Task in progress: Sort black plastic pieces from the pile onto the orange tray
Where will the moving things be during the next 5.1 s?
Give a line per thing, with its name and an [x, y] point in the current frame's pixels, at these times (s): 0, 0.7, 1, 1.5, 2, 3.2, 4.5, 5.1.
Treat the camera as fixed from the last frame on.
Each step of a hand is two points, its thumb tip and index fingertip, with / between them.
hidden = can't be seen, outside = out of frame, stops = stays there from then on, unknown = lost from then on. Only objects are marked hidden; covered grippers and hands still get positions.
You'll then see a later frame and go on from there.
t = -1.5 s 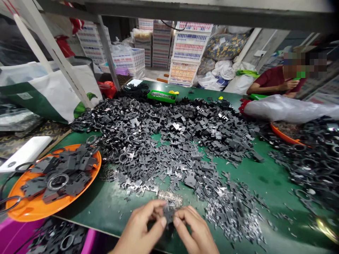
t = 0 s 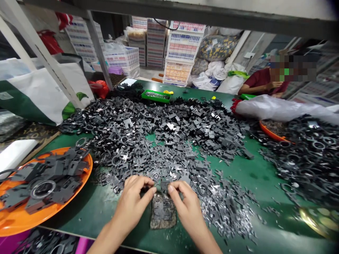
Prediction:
left hand: [153, 187]/[153, 187] [152, 187]/[151, 186] [154, 186]/[149, 186] [158, 198]/[156, 194] [157, 195]/[158, 192] [154, 198]/[153, 198] [155, 214]/[165, 209] [153, 210]/[156, 201]
right hand: [171, 188]/[169, 194] [169, 197]/[169, 205] [170, 199]/[169, 208] [167, 189]/[162, 189] [164, 186]/[160, 186] [168, 199]/[169, 209] [170, 207]/[174, 214] [132, 144]/[133, 143]

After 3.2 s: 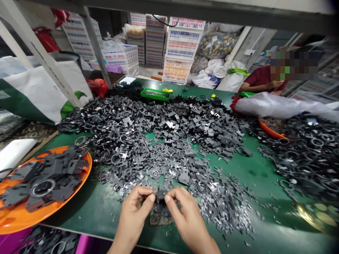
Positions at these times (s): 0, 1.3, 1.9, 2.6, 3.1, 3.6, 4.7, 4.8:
dark grey notched plastic plate: [160, 205] [163, 204] [159, 202] [159, 204] [159, 206] [159, 206] [165, 219] [163, 222]
black plastic ring piece: hidden hidden [131, 140] [145, 184] [146, 184] [144, 196] [156, 203] [155, 202]
left hand: [154, 195]/[152, 195] [154, 211]/[164, 206] [152, 207]/[156, 198] [142, 178]/[142, 174] [145, 188]/[148, 174] [147, 195]/[154, 192] [158, 208]/[160, 200] [158, 211]/[161, 200]
right hand: [168, 196]/[169, 206] [170, 204]/[174, 211] [131, 142]/[132, 141] [145, 192]/[147, 186] [155, 186]/[151, 177] [158, 203]/[152, 193] [167, 209]/[157, 199] [163, 210]/[153, 196]

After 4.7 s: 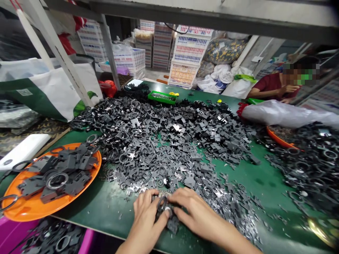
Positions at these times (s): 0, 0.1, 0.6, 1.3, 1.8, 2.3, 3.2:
dark grey notched plastic plate: [171, 221] [169, 224] [172, 219] [172, 219] [172, 219] [172, 220] [181, 217]
black plastic ring piece: [162, 204] [161, 203] [162, 207] [162, 207] [163, 208] [164, 208] [176, 197]
left hand: [163, 210]/[165, 202] [163, 212]/[167, 202] [163, 213]/[168, 208] [163, 213]/[168, 208] [164, 213]/[169, 208] [164, 213]/[168, 208] [173, 230]/[179, 208]
right hand: [173, 212]/[163, 200] [169, 211]/[160, 197] [176, 207]/[177, 211] [174, 202]/[177, 211] [176, 207]/[178, 213] [175, 201]/[174, 202] [183, 212]/[177, 206]

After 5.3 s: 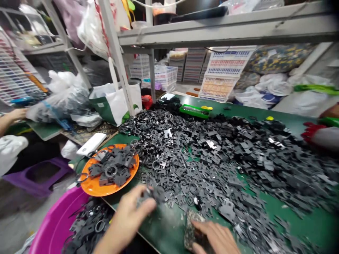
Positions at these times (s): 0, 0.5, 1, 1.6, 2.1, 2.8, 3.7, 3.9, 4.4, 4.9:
dark grey notched plastic plate: [153, 195] [107, 159] [113, 153] [113, 153] hidden hidden hidden hidden hidden hidden
black plastic ring piece: [142, 200] [96, 151] stops
dark grey notched plastic plate: hidden hidden hidden [169, 185] [191, 217] [209, 247] stops
left hand: [154, 198]/[152, 193] [108, 154]/[99, 162] [127, 163]/[118, 153] [171, 184]/[173, 180] [191, 218]/[198, 213] [207, 209]/[213, 207] [206, 210]/[197, 205] [195, 206]/[186, 203] [190, 208]/[183, 199] [197, 217]/[189, 208]

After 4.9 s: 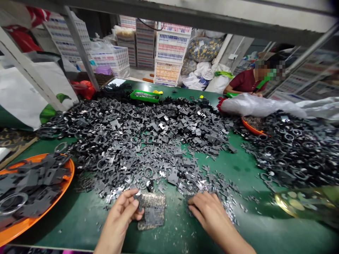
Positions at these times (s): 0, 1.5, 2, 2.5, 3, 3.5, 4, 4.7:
dark grey notched plastic plate: [154, 216] [158, 215] [156, 222] [153, 214] [152, 215] [148, 212] [146, 216] [153, 214]
left hand: [140, 197]/[137, 191] [155, 213]/[153, 211] [152, 221]/[150, 220] [91, 194]/[95, 189] [105, 203]/[108, 196] [121, 209]/[120, 214] [135, 217]/[140, 219] [144, 220]/[148, 202]
right hand: [192, 204]/[190, 206] [163, 213]/[164, 214] [156, 222]/[160, 231] [159, 213]/[163, 222] [155, 217]/[158, 224] [151, 208]/[154, 218] [151, 214]/[155, 223] [162, 215]/[165, 225]

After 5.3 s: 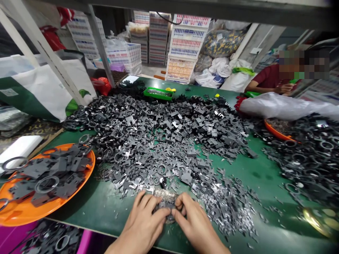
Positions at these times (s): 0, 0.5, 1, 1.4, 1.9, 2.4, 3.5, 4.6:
dark grey notched plastic plate: [167, 210] [169, 212] [160, 217] [160, 216] [161, 214] [170, 223] stops
black plastic ring piece: [162, 170] [161, 175] [151, 187] [157, 200] [154, 201] [157, 207] [158, 211] [159, 212]
left hand: [159, 216]/[170, 213] [159, 218]/[167, 212] [160, 193]/[156, 195] [162, 214]/[160, 211] [160, 215]/[162, 202] [161, 211]/[163, 206] [163, 217]/[167, 210] [163, 216]/[168, 210]
right hand: [176, 210]/[176, 209] [162, 183]/[163, 180] [163, 203]/[162, 196] [168, 218]/[165, 211] [169, 212]/[165, 207] [168, 210]/[159, 203] [169, 206]/[169, 210] [172, 210]/[169, 212]

